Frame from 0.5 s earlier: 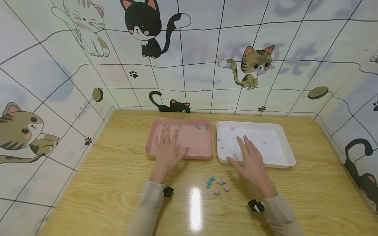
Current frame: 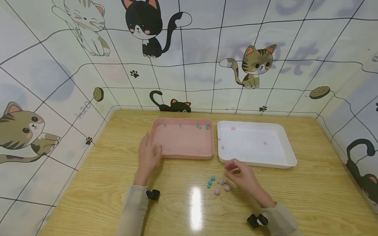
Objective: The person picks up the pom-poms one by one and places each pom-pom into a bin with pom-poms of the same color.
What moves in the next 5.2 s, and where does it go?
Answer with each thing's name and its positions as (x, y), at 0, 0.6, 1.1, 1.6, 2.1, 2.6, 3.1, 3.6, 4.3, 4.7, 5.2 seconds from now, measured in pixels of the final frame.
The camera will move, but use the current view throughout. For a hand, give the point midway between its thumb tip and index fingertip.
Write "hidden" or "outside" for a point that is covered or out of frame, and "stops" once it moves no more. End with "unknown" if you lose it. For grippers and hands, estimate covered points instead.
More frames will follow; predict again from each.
large teal pom-pom: (213, 178) (213, 178) (212, 177) (213, 173) (210, 159) (203, 147) (192, 147) (179, 147) stops
left hand: (159, 139) (149, 141) stops
right hand: (227, 171) (214, 176) (211, 178) (213, 174) (211, 158) (204, 147) (196, 141) (193, 138) (201, 147) (204, 156) (207, 172)

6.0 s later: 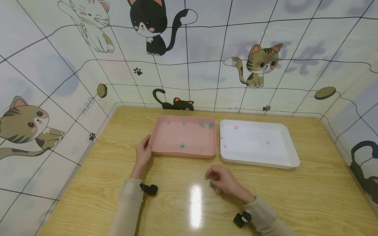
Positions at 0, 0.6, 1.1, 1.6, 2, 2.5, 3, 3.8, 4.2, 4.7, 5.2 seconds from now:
medium teal pom-pom: (211, 180) (211, 177) (208, 164) (205, 148) (198, 148) (187, 149) (174, 149) stops
right hand: (210, 180) (211, 177) (209, 164) (207, 148) (202, 140) (199, 133) (198, 131) (204, 149) (207, 164) (208, 177) (209, 184)

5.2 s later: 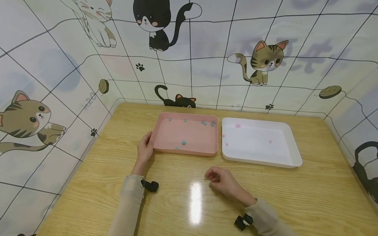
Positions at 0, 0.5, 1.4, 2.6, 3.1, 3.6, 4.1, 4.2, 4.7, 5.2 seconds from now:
right hand: (210, 182) (211, 182) (211, 159) (200, 131) (196, 126) (197, 126) (202, 130) (203, 132) (210, 145) (217, 159)

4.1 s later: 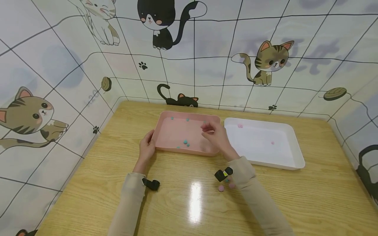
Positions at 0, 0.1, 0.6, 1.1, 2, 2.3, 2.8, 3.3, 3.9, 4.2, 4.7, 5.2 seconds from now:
right hand: (204, 130) (206, 132) (212, 145) (219, 160) (224, 177) (225, 178) (224, 174) (224, 158) (218, 141) (214, 135) (208, 126) (204, 123)

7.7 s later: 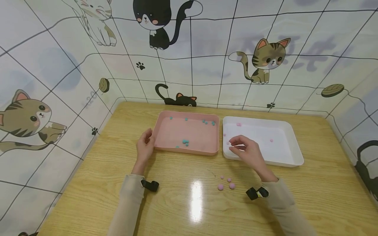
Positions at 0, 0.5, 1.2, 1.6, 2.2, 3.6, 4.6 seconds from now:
large pink pom-pom: (220, 187) (220, 187) (220, 187) (220, 187) (220, 187) (222, 186) (228, 167)
left hand: (154, 133) (158, 132) (180, 137) (196, 148) (219, 170) (227, 185) (233, 167)
right hand: (232, 145) (252, 148) (275, 154) (280, 158) (279, 163) stops

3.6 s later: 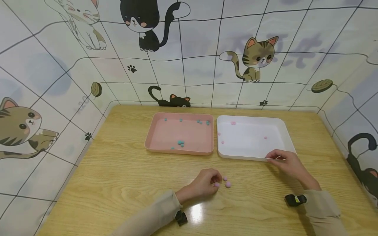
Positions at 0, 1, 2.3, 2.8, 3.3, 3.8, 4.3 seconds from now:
large pink pom-pom: (217, 185) (223, 166) (236, 136) (236, 131) (239, 141) stops
left hand: (222, 184) (227, 166) (240, 134) (240, 130) (237, 133) (237, 141) (233, 155)

